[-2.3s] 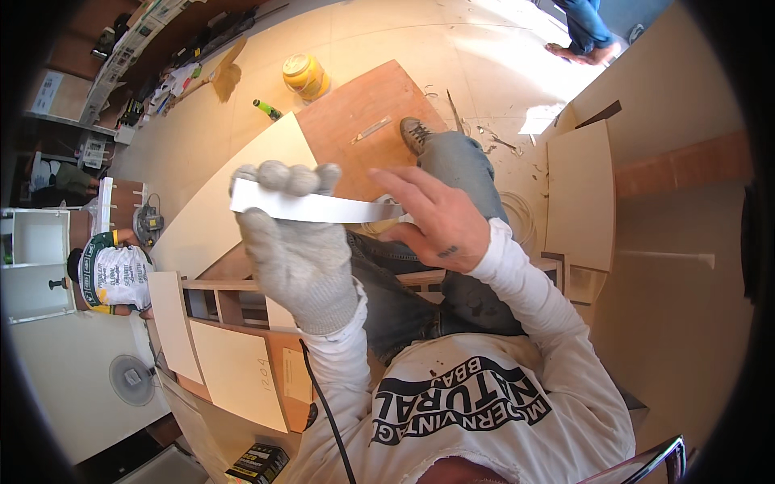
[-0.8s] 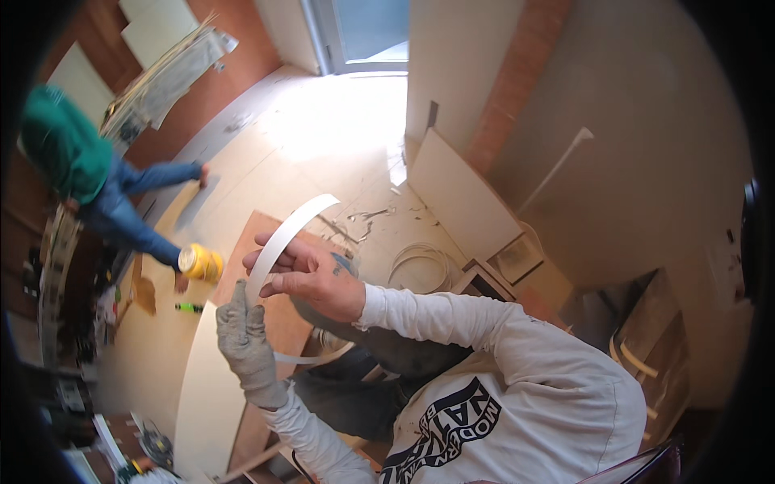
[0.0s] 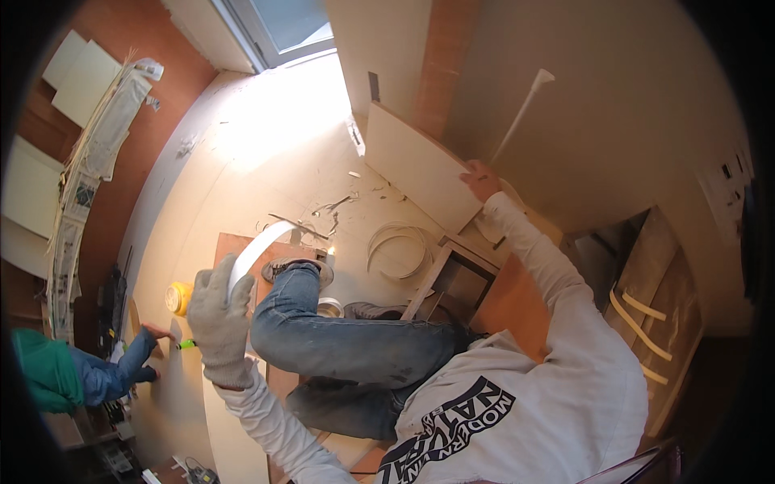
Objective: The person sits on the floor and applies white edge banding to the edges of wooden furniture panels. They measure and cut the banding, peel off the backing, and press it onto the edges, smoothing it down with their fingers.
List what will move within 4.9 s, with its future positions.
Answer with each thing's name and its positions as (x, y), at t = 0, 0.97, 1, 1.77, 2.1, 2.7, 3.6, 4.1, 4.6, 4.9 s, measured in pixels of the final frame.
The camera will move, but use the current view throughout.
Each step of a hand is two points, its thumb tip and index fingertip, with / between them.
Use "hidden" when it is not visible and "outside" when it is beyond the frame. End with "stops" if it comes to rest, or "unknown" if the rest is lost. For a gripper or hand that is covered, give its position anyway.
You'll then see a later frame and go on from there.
white edge banding strip: (251, 254) (264, 447) (283, 449) outside outside outside (244, 389) (246, 395) (204, 382) (188, 362)
white laminated plywood panel: (420, 167) (429, 163) (422, 162) (269, 100) (224, 321) (324, 349) (331, 359) (328, 366) (308, 378) (325, 383)
left hand: (250, 278)/(234, 255) (278, 452)/(267, 449) (290, 452)/(278, 450) outside outside outside (327, 461)/(317, 463) (331, 455)/(318, 474) (201, 407)/(194, 409) (198, 364)/(204, 369)
right hand: (462, 178)/(470, 165) (428, 179)/(429, 169) (427, 176)/(427, 166) (282, 24)/outside (189, 342)/(159, 268) (253, 358)/(249, 342) (245, 339)/(228, 350) (241, 340)/(225, 353) (240, 344)/(223, 354) (214, 361)/(193, 373)

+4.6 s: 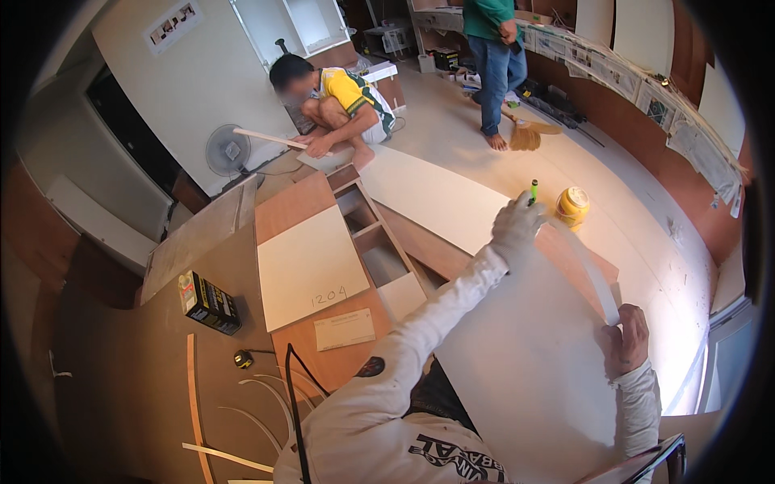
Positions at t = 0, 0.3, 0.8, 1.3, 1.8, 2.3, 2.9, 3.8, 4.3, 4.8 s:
white edge banding strip: (584, 260) (608, 258) (668, 273) (627, 414) (594, 441) stops
white laminated plywood panel: (533, 351) (535, 376) (550, 407) (550, 407) (550, 407) (542, 401) stops
left hand: (543, 225)/(540, 212) (587, 251)/(576, 251) (618, 341)/(628, 319) (654, 389)/(658, 385) (624, 413)/(650, 394) (621, 420)/(648, 394) (624, 415)/(649, 381) (624, 410)/(647, 377) stops
right hand: (612, 328)/(618, 315) (619, 306)/(626, 288) (665, 305)/(679, 286) (585, 455)/(587, 444) outside outside outside stops

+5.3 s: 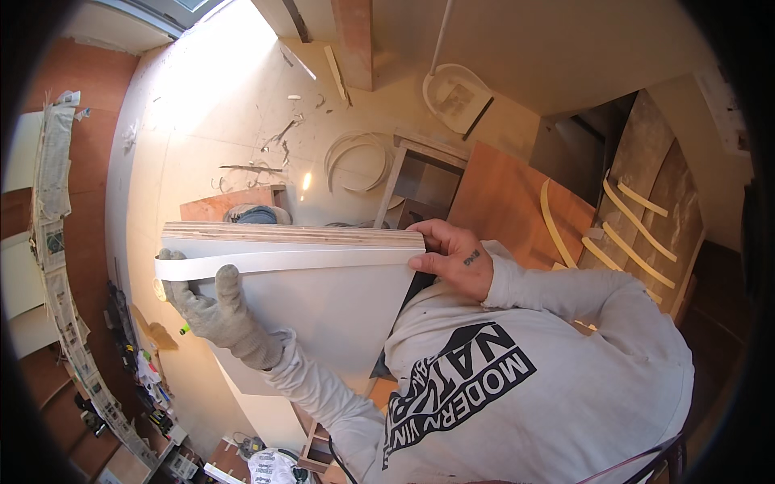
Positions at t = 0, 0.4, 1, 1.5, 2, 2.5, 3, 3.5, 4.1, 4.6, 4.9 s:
white edge banding strip: (286, 259) (286, 257) (287, 255) (261, 249) (272, 242) (277, 237) (273, 241) (288, 252) stops
white laminated plywood panel: (309, 307) (310, 307) (311, 304) (294, 306) (288, 307) (280, 302) (284, 306) (290, 310) stops
left hand: (224, 261)/(175, 256) (226, 257)/(173, 257) (228, 256)/(176, 257) (210, 265)/(196, 279) (189, 260)/(176, 248) (168, 244)/(165, 234) (157, 241)/(159, 232) (155, 250)/(154, 238) (157, 255)/(158, 242) stops
right hand: (413, 262)/(404, 235) (415, 257)/(423, 244) (418, 260)/(428, 256) (424, 251)/(412, 223) (424, 249)/(413, 223) (425, 250)/(414, 224) (421, 252)/(414, 221) (415, 261)/(417, 236) (411, 260)/(409, 238) stops

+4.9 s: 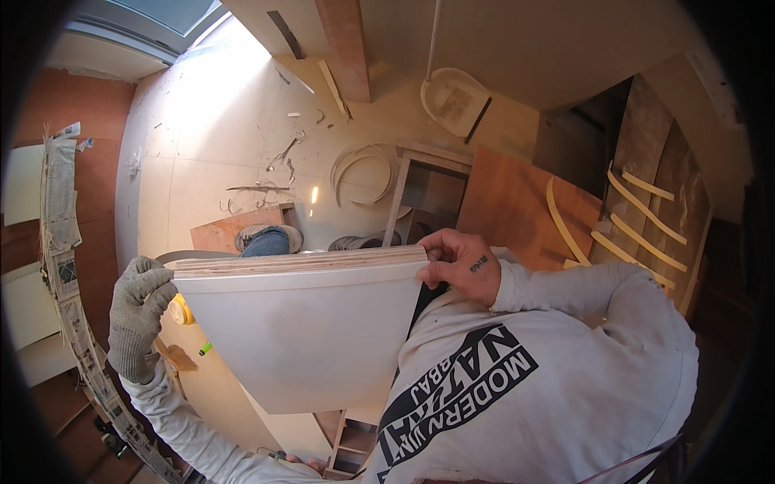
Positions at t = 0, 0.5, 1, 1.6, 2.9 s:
white edge banding strip: (300, 280) (285, 267) (287, 260) (287, 259) (291, 251)
white laminated plywood panel: (309, 333) (281, 341) (290, 343) (288, 343) (289, 335)
left hand: (171, 291)/(173, 278) (178, 289)/(177, 277) (176, 277)/(177, 269) stops
right hand: (422, 275)/(418, 253) (430, 262)/(427, 242) (432, 257)/(428, 237) (431, 257)/(427, 237) (439, 251)/(433, 231)

